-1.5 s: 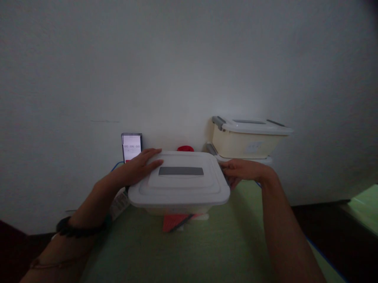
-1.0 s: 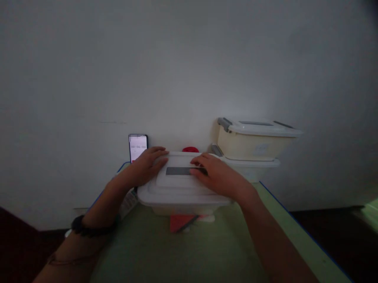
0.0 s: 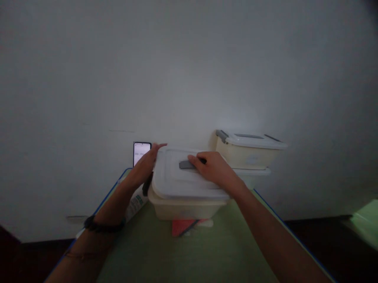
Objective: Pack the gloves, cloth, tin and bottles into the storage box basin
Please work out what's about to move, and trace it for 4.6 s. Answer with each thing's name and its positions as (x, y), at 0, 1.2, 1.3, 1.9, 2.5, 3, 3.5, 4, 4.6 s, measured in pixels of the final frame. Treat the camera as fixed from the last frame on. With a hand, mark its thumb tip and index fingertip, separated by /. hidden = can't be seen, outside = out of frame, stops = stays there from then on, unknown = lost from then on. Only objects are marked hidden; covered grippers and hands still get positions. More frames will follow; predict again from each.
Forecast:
white box lid with gray handle: (194, 171) (264, 228) (262, 228) (267, 234) stops
cream storage box basin: (188, 204) (188, 204) (188, 204) (189, 191) (189, 189) (185, 192) (188, 197) stops
left hand: (158, 145)/(169, 147) (180, 174)/(175, 167) (180, 174)/(174, 166) (162, 164)/(158, 160) (163, 168)/(159, 164) (157, 168)/(151, 170) (160, 167)/(154, 169) (157, 160)/(151, 165) (155, 157)/(151, 161)
right hand: (189, 157)/(198, 170) (257, 209)/(257, 213) (254, 211)/(253, 214) (226, 171)/(224, 170) (215, 180)/(215, 168) (214, 173)/(210, 167) (218, 173)/(213, 172) (219, 171)/(215, 170) (219, 171)/(215, 170)

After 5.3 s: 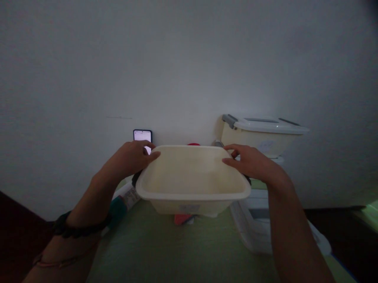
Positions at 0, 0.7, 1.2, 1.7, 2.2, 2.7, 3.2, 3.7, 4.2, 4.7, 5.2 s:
cream storage box basin: (192, 181) (194, 186) (240, 197) (284, 202) (280, 204) (284, 204) stops
pink cloth with gray trim: (183, 219) (183, 219) (183, 219) (183, 219) (183, 219) (183, 219) (192, 191) (190, 189) (197, 184) (191, 178) (198, 170)
white disposable glove: hidden hidden hidden hidden hidden hidden (176, 196) (176, 196) (176, 196) (176, 196) (187, 199)
left hand: (160, 152)/(155, 151) (157, 157)/(155, 157) (193, 158)/(190, 157) (242, 192)/(243, 184) (244, 192)/(241, 178) (205, 183)/(206, 177) (165, 193)/(170, 188) (168, 204)/(174, 194) (149, 186)/(150, 173) (163, 194)/(170, 182) (174, 204)/(183, 198)
right hand: (224, 159)/(223, 152) (225, 161)/(223, 156) (268, 166)/(260, 160) (308, 174)/(299, 172) (306, 177)/(308, 181) (256, 176)/(252, 168) (181, 201)/(183, 190) (187, 198)/(186, 190) (196, 192)/(195, 192) (190, 192)/(186, 192) (202, 179)/(200, 165)

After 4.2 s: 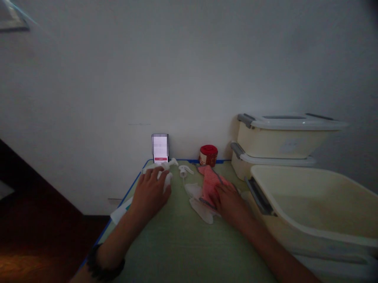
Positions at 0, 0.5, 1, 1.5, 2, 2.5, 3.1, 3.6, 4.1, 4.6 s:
pink cloth with gray trim: (214, 186) (208, 178) (215, 170) (215, 171) (212, 168) (216, 174) stops
white disposable glove: (196, 195) (196, 195) (205, 199) (206, 201) (204, 196) (204, 199) (206, 190) (215, 185) (196, 196) (196, 196)
white disposable glove: (203, 212) (203, 212) (203, 212) (203, 212) (203, 212) (203, 212) (207, 213) (207, 206) (223, 241) (223, 241)
left hand: (168, 185)/(169, 174) (181, 193)/(187, 183) (192, 204)/(200, 198) (196, 194)/(201, 187) (197, 188)/(200, 187) (198, 192)/(201, 190) (196, 179)/(194, 176) (187, 196)/(191, 192) (189, 192)/(185, 183) (187, 190)/(179, 179)
right hand: (213, 193)/(212, 193) (208, 193)/(203, 192) (220, 179)/(216, 166) (217, 191)/(212, 173) (215, 192)/(208, 178) (213, 190)/(213, 176) (214, 189)/(208, 186) (232, 181)/(224, 174) (208, 197)/(208, 195) (203, 204)/(204, 199)

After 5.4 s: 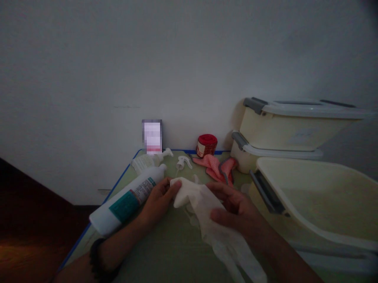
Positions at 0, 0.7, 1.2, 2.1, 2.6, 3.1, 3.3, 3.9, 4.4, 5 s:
white disposable glove: (208, 216) (199, 221) (198, 223) (193, 234) (192, 221) (195, 220) (197, 219) (196, 222) (201, 221) (199, 162)
left hand: (181, 182)/(181, 187) (181, 182)/(182, 179) (183, 186)/(183, 187) (190, 198)/(190, 201) (185, 193)/(180, 195) (185, 192)/(182, 195) (187, 196)/(184, 195) (186, 193)/(187, 190) (186, 184)/(185, 188) (183, 127)/(180, 119)
right hand: (209, 215)/(203, 191) (196, 206)/(192, 203) (195, 207)/(191, 207) (197, 206)/(197, 207) (203, 199)/(207, 190) (201, 200)/(205, 198) (204, 195)/(204, 190) (197, 205)/(195, 196) (202, 191)/(200, 187) (216, 116)/(215, 118)

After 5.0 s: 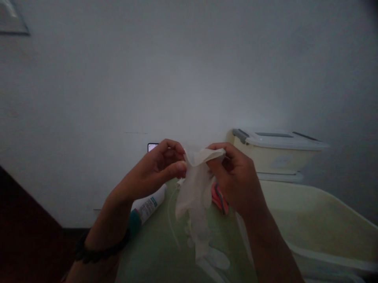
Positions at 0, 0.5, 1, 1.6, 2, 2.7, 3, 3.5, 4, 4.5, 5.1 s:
white disposable glove: (195, 189) (198, 203) (184, 190) (193, 184) (183, 200) (204, 193) (219, 188) (209, 187) (217, 175) (205, 203) (197, 195)
left hand: (185, 166)/(183, 158) (185, 180)/(186, 162) (185, 161)/(182, 155) (182, 153)/(176, 142) (193, 170)/(192, 164) (204, 188)/(200, 173) (205, 205)/(206, 195) (185, 189)/(185, 190) (176, 177)/(178, 185) (185, 186)/(193, 172) (180, 168)/(181, 154)
right hand: (206, 158)/(205, 157) (196, 167)/(194, 166) (195, 165)/(197, 163) (207, 155)/(208, 155) (196, 173)/(197, 169) (220, 152)/(225, 155) (238, 142)/(243, 146) (251, 137)/(250, 141) (257, 138)/(255, 140) (198, 171)/(200, 171) (210, 166)/(212, 167)

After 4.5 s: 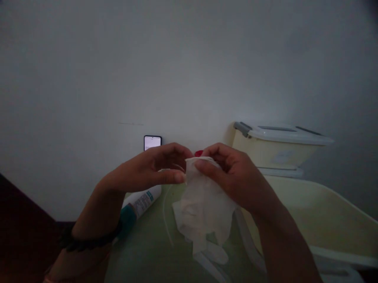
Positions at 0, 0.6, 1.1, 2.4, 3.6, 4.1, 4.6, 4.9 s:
white disposable glove: (207, 197) (198, 187) (198, 188) (197, 182) (191, 182) (186, 188) (185, 190) (184, 191)
left hand: (185, 178)/(194, 163) (180, 157)/(181, 142) (194, 153)/(184, 145) (194, 163)/(198, 146) (189, 153)/(190, 148) (189, 159)/(191, 151) (191, 158)/(188, 153) (192, 158)/(189, 155)
right hand: (199, 161)/(201, 162) (213, 156)/(214, 158) (209, 155)/(218, 155) (203, 156)/(204, 152) (203, 157)/(199, 150) (200, 163)/(203, 152) (203, 159)/(204, 154) (203, 161)/(204, 156)

